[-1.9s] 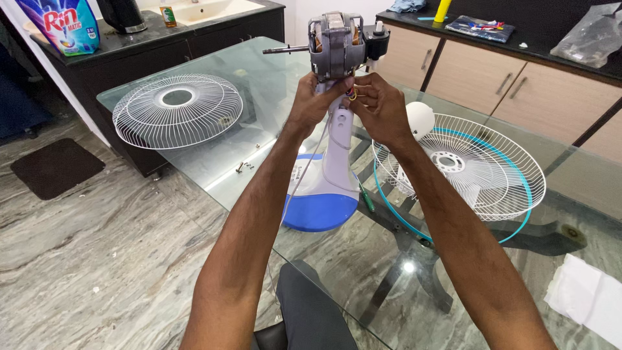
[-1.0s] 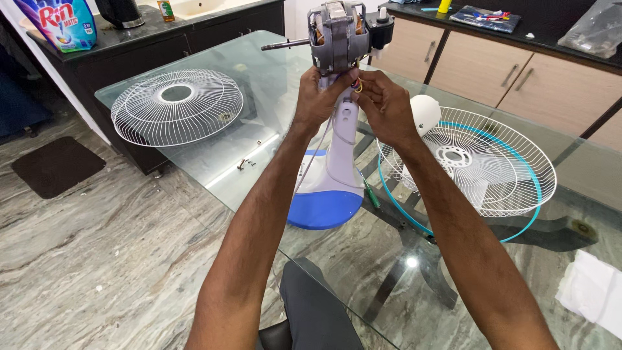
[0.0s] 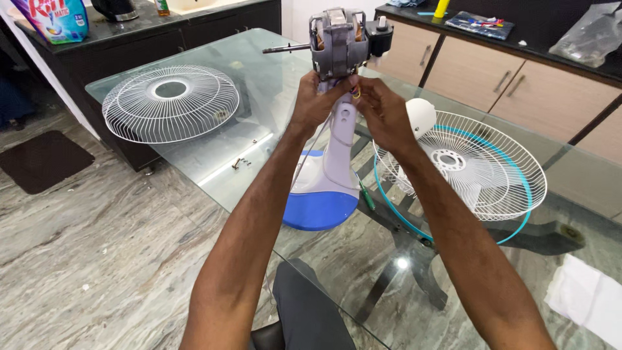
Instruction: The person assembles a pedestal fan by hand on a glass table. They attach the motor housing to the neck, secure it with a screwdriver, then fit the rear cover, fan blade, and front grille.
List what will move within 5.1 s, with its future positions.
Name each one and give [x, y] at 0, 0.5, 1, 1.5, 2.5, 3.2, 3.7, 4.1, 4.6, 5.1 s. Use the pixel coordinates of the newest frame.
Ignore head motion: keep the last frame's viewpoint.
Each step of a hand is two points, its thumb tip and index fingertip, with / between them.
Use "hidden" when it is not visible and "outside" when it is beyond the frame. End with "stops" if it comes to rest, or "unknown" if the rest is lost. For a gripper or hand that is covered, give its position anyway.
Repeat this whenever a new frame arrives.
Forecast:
white and blue fan stand with motor: [339, 146] [342, 146] [343, 143] [342, 136] [336, 129] [337, 135] stops
left hand: [354, 81]/[353, 77] [357, 82]/[356, 79] [358, 78]/[357, 76] [361, 68]/[358, 68] [350, 58]/[347, 60] [361, 70]/[356, 66] [355, 62]/[349, 62] [358, 65]/[353, 60] [353, 64]/[347, 62] [353, 65]/[348, 65]
right hand: [354, 101]/[353, 82] [344, 124]/[357, 81] [349, 120]/[356, 78] [349, 107]/[352, 94] [342, 100]/[343, 80] [343, 110]/[347, 86] stops

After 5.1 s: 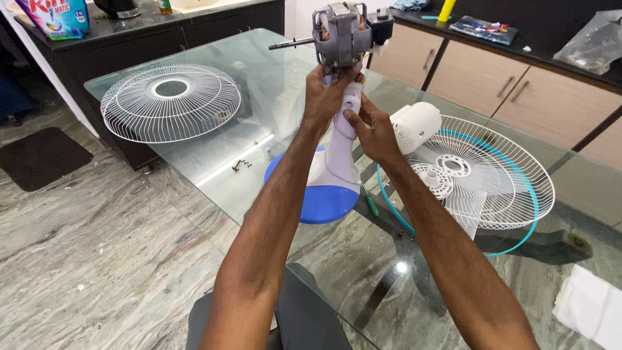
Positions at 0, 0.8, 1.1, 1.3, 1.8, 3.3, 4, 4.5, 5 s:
white and blue fan stand with motor: [341, 139] [341, 138] [339, 138] [340, 138] [340, 140] [342, 132] [345, 132] [340, 128] [344, 126]
long metal bolt: [237, 165] [237, 165] [237, 165] [237, 165] hidden hidden hidden hidden [356, 99]
left hand: [358, 67]/[353, 66] [359, 68]/[354, 67] [362, 93]/[358, 80] [357, 98]/[353, 80] [361, 99]/[355, 85] [358, 100]/[355, 80] [359, 99]/[356, 84] [354, 90]/[356, 74] [360, 77]/[354, 68]
right hand: [347, 113]/[352, 88] [347, 113]/[350, 89] [347, 112]/[346, 96] [346, 112]/[346, 98] [337, 156]/[353, 148] [237, 179]/[240, 174] [236, 173]/[239, 168] [273, 169]/[274, 164] [362, 109]/[363, 106]

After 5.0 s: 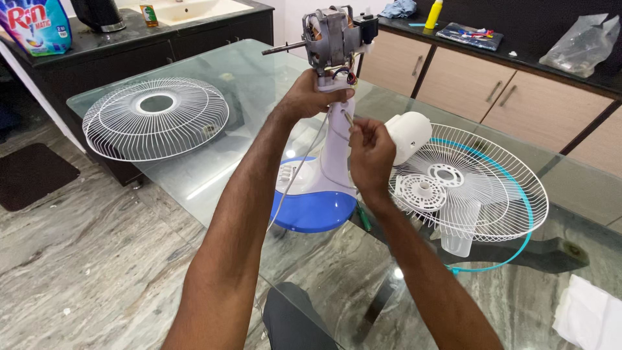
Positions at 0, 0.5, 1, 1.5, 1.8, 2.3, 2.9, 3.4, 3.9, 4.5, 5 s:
long metal bolt: [348, 120] [349, 104] [344, 106] [346, 112] [347, 113] [348, 115] [349, 119] stops
left hand: [351, 95]/[345, 85] [352, 89]/[334, 76] [350, 96]/[340, 88] [349, 98]/[347, 84] [347, 101]/[346, 83] [345, 101]/[340, 86] [344, 104]/[340, 87] [345, 105]/[339, 87] [345, 103]/[343, 90] [356, 103]/[344, 91] [356, 104]/[340, 95]
right hand: [354, 127]/[354, 124] [354, 108]/[355, 106] [344, 109]/[349, 106] [348, 114]/[349, 113] [345, 120]/[348, 120] [349, 119]/[350, 118] [348, 123]/[350, 121] [345, 123]/[359, 108] [347, 126]/[353, 111] [347, 124]/[364, 107] [346, 126]/[351, 121]

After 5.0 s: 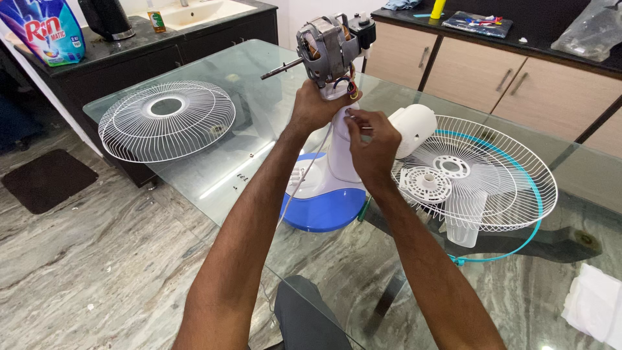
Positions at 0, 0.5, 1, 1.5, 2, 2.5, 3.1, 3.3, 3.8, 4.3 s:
white and blue fan stand with motor: [340, 146] [346, 143] [343, 140] [338, 130] [325, 128] [331, 130] [325, 128] [324, 131] [328, 133] [339, 133]
long metal bolt: [348, 114] [366, 134] hidden hidden hidden hidden [326, 87] [310, 89] [311, 89] hidden
left hand: [358, 97]/[343, 88] [356, 103]/[353, 91] [352, 98]/[353, 84] [327, 74]/[332, 70] [299, 72]/[302, 68] [300, 73]/[303, 69] [294, 70]/[298, 68] [293, 71]/[295, 67] [300, 72]/[305, 69] [315, 75]/[319, 70]
right hand: [348, 119]/[354, 113] [377, 125]/[371, 132] [372, 126]/[358, 132] [366, 103]/[356, 111] [347, 91]/[342, 107] [367, 86]/[357, 97] [333, 94]/[322, 78] [315, 100]/[313, 85] [314, 93]/[315, 86] [320, 94]/[326, 85]

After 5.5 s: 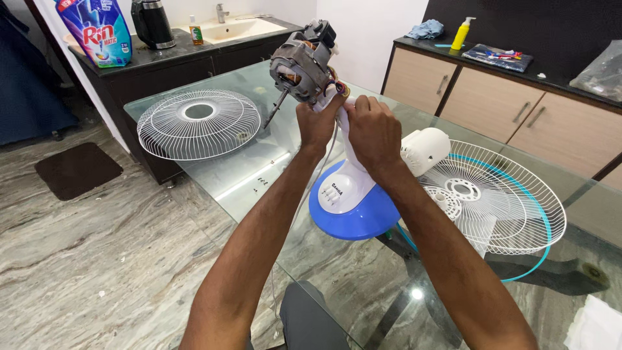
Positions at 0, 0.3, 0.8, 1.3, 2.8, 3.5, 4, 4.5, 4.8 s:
white and blue fan stand with motor: [350, 152] [346, 150] [351, 151] [342, 158] [336, 156] [339, 158] [345, 167] stops
left hand: [343, 92]/[340, 88] [343, 93]/[336, 93] [349, 96]/[338, 92] [346, 98]/[335, 100] [353, 116]/[350, 104] [359, 111]/[352, 106] [367, 111]/[349, 117] [361, 119]/[343, 115] [355, 132]/[339, 127]
right hand: [345, 105]/[358, 112] [348, 105]/[359, 105] [355, 101]/[356, 116] [352, 100]/[351, 127] [361, 113]/[356, 129] [367, 118]/[363, 132] [349, 141]/[363, 121] [355, 143]/[363, 119] [360, 142]/[365, 119]

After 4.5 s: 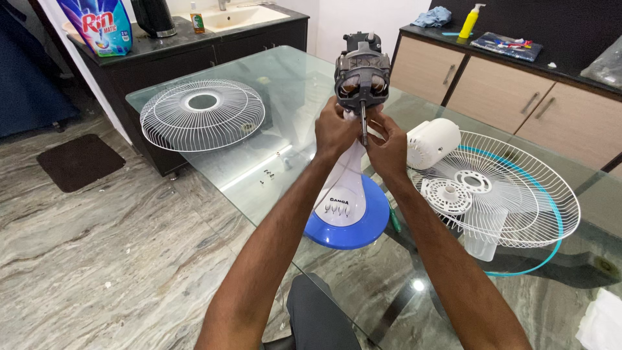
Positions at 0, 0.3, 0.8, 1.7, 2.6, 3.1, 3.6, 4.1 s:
white and blue fan stand with motor: [354, 154] [355, 155] [347, 162] [340, 143] [332, 126] [335, 126] [338, 125] [350, 137]
small metal nut: [278, 154] [278, 154] [278, 154] [278, 154] [275, 141] hidden hidden hidden
left hand: [368, 109]/[349, 105] [362, 123]/[345, 118] [350, 148]/[349, 112] [255, 149]/[247, 140] [275, 160]/[277, 142] [280, 154]/[281, 156] [309, 122]/[303, 111] [340, 110]/[317, 92]
right hand: [361, 134]/[370, 110] [367, 133]/[373, 110] [344, 127]/[370, 112] [340, 110]/[347, 104] [337, 106]/[335, 85] [340, 106]/[337, 86] [341, 106]/[341, 85] [349, 115]/[351, 106]

